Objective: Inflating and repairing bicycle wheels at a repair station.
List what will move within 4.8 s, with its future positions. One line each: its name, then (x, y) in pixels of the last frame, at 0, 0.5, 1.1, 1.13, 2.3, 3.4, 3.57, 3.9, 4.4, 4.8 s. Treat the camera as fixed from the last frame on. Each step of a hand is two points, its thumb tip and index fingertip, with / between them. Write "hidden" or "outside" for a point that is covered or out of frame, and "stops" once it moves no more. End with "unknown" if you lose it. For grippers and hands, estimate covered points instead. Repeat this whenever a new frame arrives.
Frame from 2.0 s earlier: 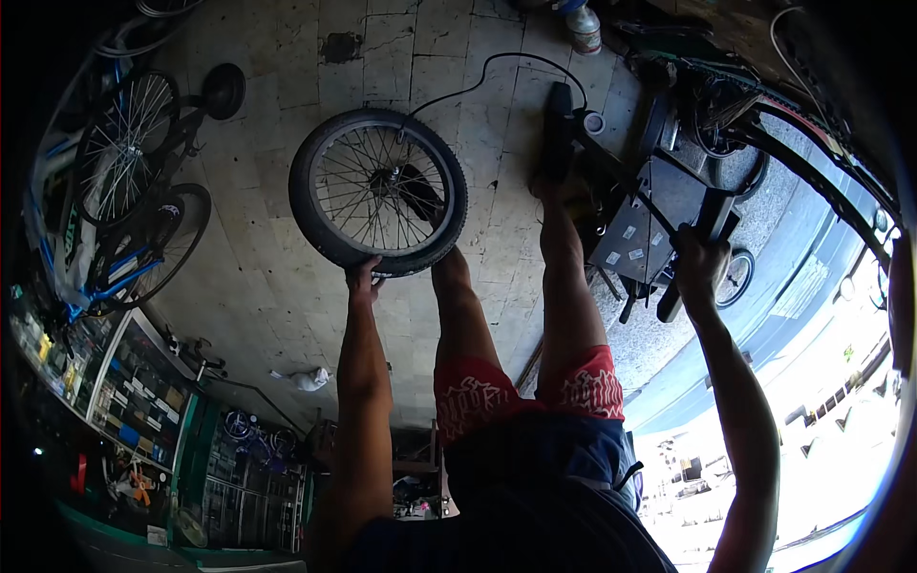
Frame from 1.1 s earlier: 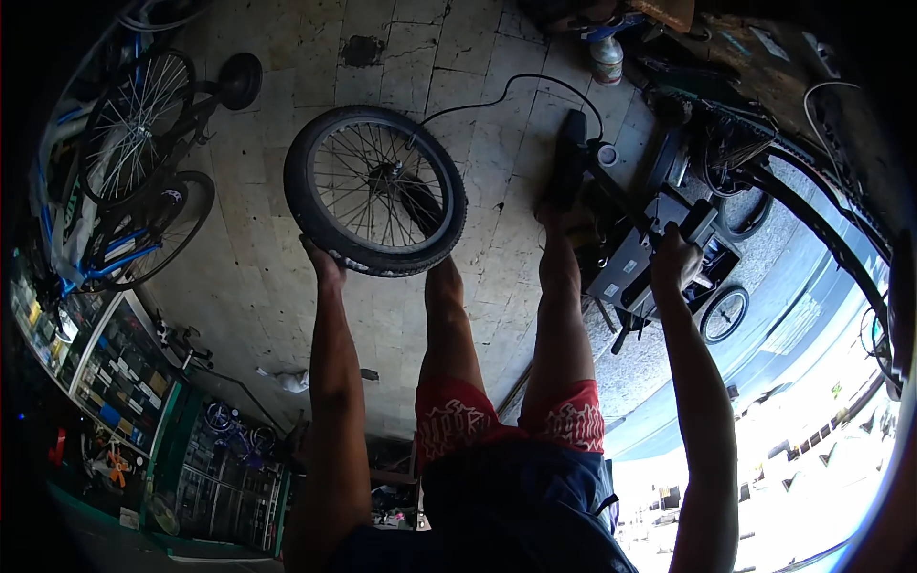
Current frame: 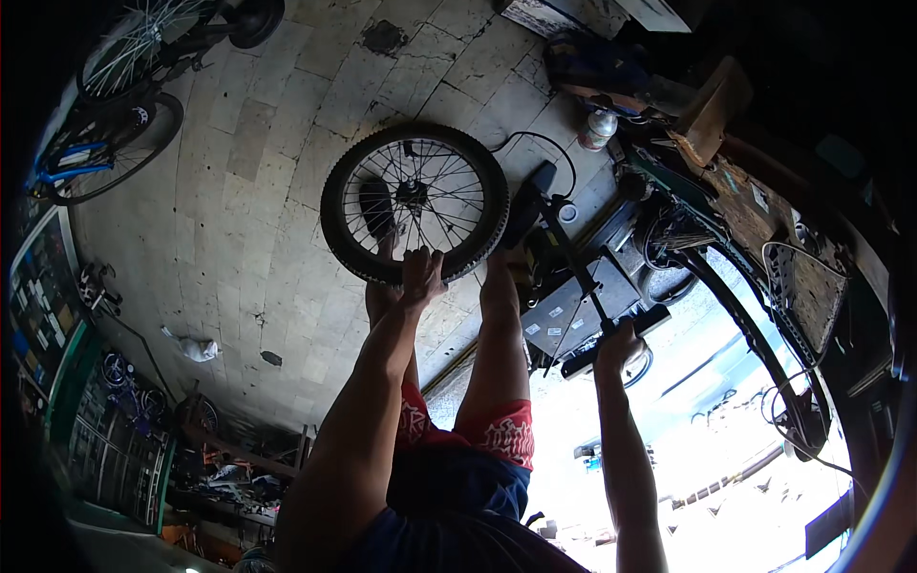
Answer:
small spoked bicycle wheel with black tire: (414, 201) (411, 202) (451, 185) (450, 183) (430, 219) (418, 221) (419, 219) (426, 219) (426, 224) (407, 229)
black floor pump with gauge and hose: (570, 256) (568, 253) (594, 278) (596, 278) (595, 295) (572, 259) (588, 292) (590, 285) (580, 260) (582, 271)
left hand: (441, 279)/(434, 260) (434, 281)/(428, 262) (443, 195)/(412, 192) (441, 191)/(410, 189) (417, 248)/(393, 236) (368, 214)/(381, 231) (389, 221)/(386, 229) (402, 216)/(378, 213) (414, 243)/(378, 230) (389, 265)/(364, 258)
right hand: (627, 323)/(617, 331) (619, 303)/(612, 315) (613, 422)/(619, 420) (614, 425)/(620, 423) (599, 356)/(604, 357) (587, 303)/(594, 314) (610, 402)/(618, 404) (607, 343)/(611, 357) (593, 288)/(594, 302) (588, 305)/(591, 319)

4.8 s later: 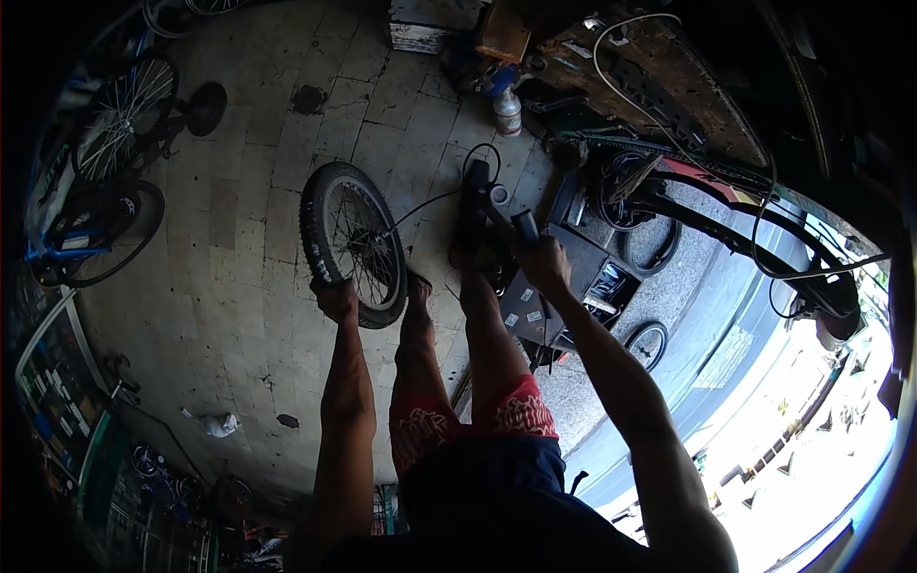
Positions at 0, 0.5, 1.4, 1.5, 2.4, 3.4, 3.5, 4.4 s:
black floor pump with gauge and hose: (500, 221) (504, 224) (507, 235) (514, 241) (508, 220) (512, 234) (510, 229) (501, 233)
left hand: (345, 280)/(324, 279) (339, 260)/(319, 263) (352, 267)/(330, 272) (359, 265)/(338, 269) (354, 285)/(345, 294) (350, 285)/(344, 295) (351, 284)/(344, 293) (348, 292)/(341, 299)
right hand: (517, 250)/(529, 265) (546, 261)/(556, 270) (548, 304)/(563, 312) (588, 345)/(597, 347) (516, 234)/(534, 237) (559, 263)/(568, 256) (550, 252)/(563, 250) (538, 273)/(543, 275)

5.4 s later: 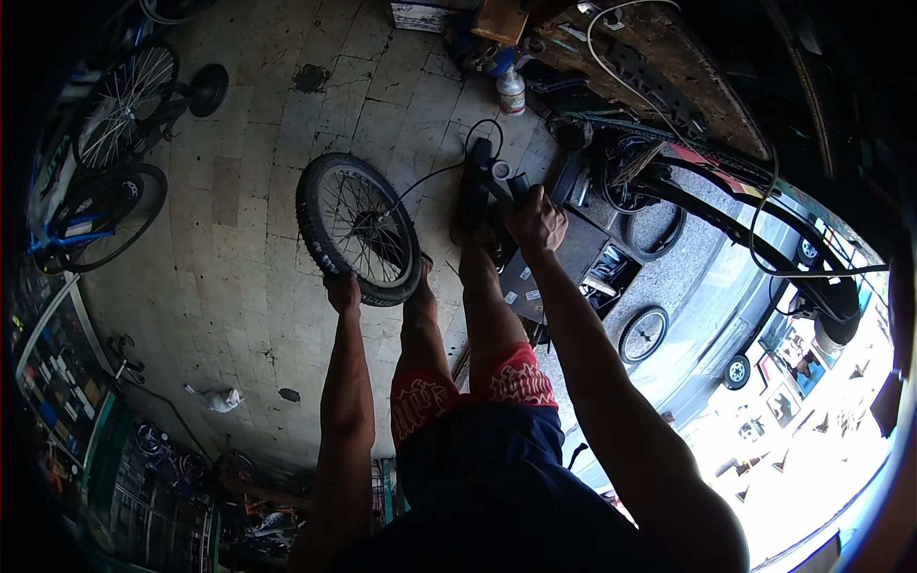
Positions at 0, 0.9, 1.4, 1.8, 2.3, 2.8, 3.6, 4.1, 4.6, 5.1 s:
small spoked bicycle wheel with black tire: (360, 229) (345, 239) (350, 239) (351, 226) (361, 209) (366, 201) (373, 196) (365, 202) (359, 203) (359, 212)
black floor pump with gauge and hose: (503, 198) (489, 201) (494, 195) (493, 188) (492, 196) (499, 201) (496, 192) (503, 222) (502, 200) (499, 194)
left hand: (356, 276)/(346, 279) (312, 281)/(311, 284) (296, 289)/(308, 276) (298, 259)/(305, 256) (322, 223)/(325, 225) (328, 208)/(329, 213) (389, 225)/(349, 227) (381, 230)/(345, 229) (367, 234)/(338, 227) (378, 257)/(350, 260)
right hand: (518, 200)/(535, 198) (537, 227)/(541, 236) (539, 230)/(545, 232) (526, 215)/(533, 216) (525, 217)/(533, 215) (564, 275)/(569, 270) (511, 207)/(526, 205) (599, 311)/(601, 310) (535, 221)/(550, 223) (532, 199)/(544, 203)

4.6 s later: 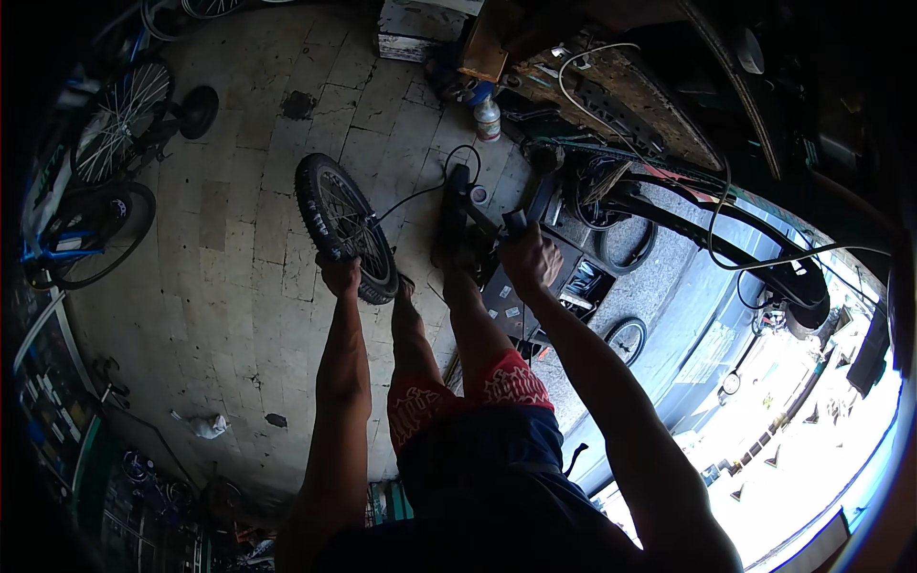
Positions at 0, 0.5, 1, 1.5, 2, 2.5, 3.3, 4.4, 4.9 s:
small spoked bicycle wheel with black tire: (347, 228) (347, 236) (343, 251) (343, 244) (329, 237) (331, 238) (388, 236) (362, 237) (369, 245)
left hand: (355, 257)/(326, 251) (365, 280)/(339, 283) (347, 261)/(320, 268) (360, 283)/(325, 285) (354, 281)/(326, 286) (341, 247)/(316, 247) (444, 255)/(420, 234) (347, 244)/(336, 254) (354, 266)/(350, 272)
right hand: (514, 240)/(527, 241) (509, 221)/(520, 224) (574, 316)/(574, 309) (515, 235)/(529, 234) (504, 226)/(516, 225) (551, 284)/(552, 282) (522, 217)/(530, 229) (512, 261)/(525, 259) (486, 238)/(501, 232)

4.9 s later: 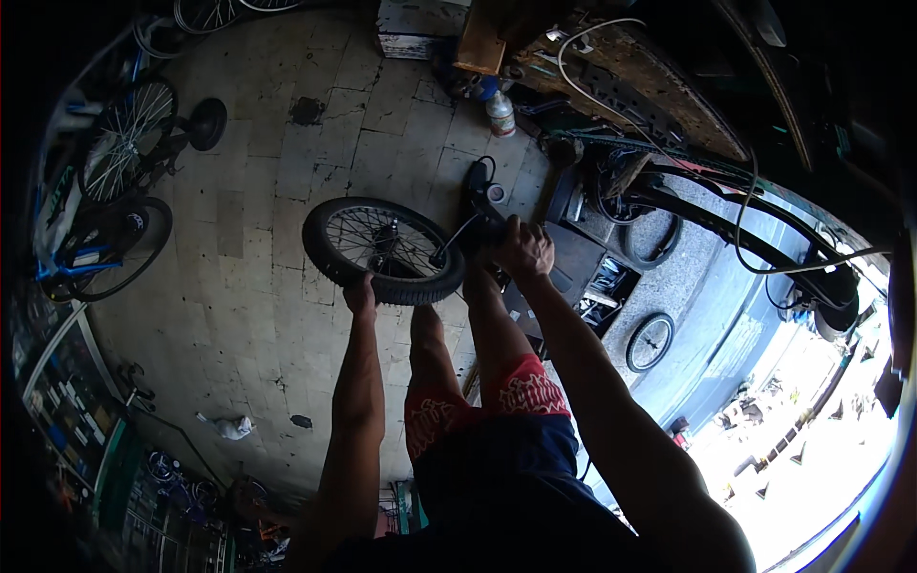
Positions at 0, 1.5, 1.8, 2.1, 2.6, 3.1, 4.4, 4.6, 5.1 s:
black floor pump with gauge and hose: (493, 216) (493, 219) (492, 220) (505, 238) (496, 223) (490, 215) (491, 216) (494, 215) (505, 232)
left hand: (369, 271)/(366, 277) (375, 298)/(374, 302) (372, 306)/(372, 309) (371, 306)/(371, 309) (375, 301)/(375, 303) (377, 314)/(376, 316) (380, 313)/(380, 314) (379, 316)/(380, 318) (370, 316)/(371, 318)
right hand: (501, 240)/(517, 233) (492, 267)/(491, 253) (488, 265)/(491, 246) (540, 335)/(539, 317) (507, 265)/(526, 253) (490, 237)/(510, 228) (496, 255)/(503, 238) (501, 247)/(508, 231) (548, 313)/(552, 309)

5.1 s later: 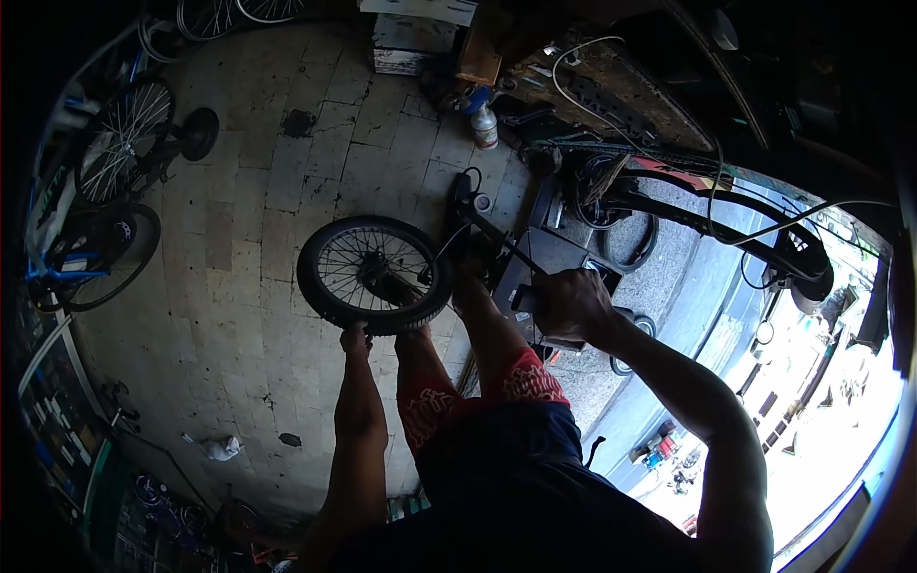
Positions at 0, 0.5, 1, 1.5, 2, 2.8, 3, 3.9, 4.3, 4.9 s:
small spoked bicycle wheel with black tire: (374, 274) (373, 272) (374, 272) (375, 263) (367, 257) (361, 254) (359, 255) (351, 251) (342, 264) (357, 264)
black floor pump with gauge and hose: (494, 235) (483, 225) (475, 221) (490, 230) (483, 224) (488, 230) stops
left hand: (362, 324)/(363, 327) (360, 322)/(362, 325) (347, 317)/(352, 314) (350, 293)/(354, 288) (336, 284)/(341, 280) (333, 289)/(339, 290) (334, 294)/(340, 295) (314, 282)/(319, 284) (277, 288)/(285, 287) (303, 308)/(312, 308)
right hand: (544, 301)/(547, 297) (487, 250)/(505, 233) (485, 241)/(501, 231) (535, 265)/(542, 259) (491, 250)/(505, 234) (400, 288)/(402, 283) (402, 300)/(404, 296) (399, 293)/(403, 286) (385, 272)/(383, 267) (410, 283)/(409, 278)

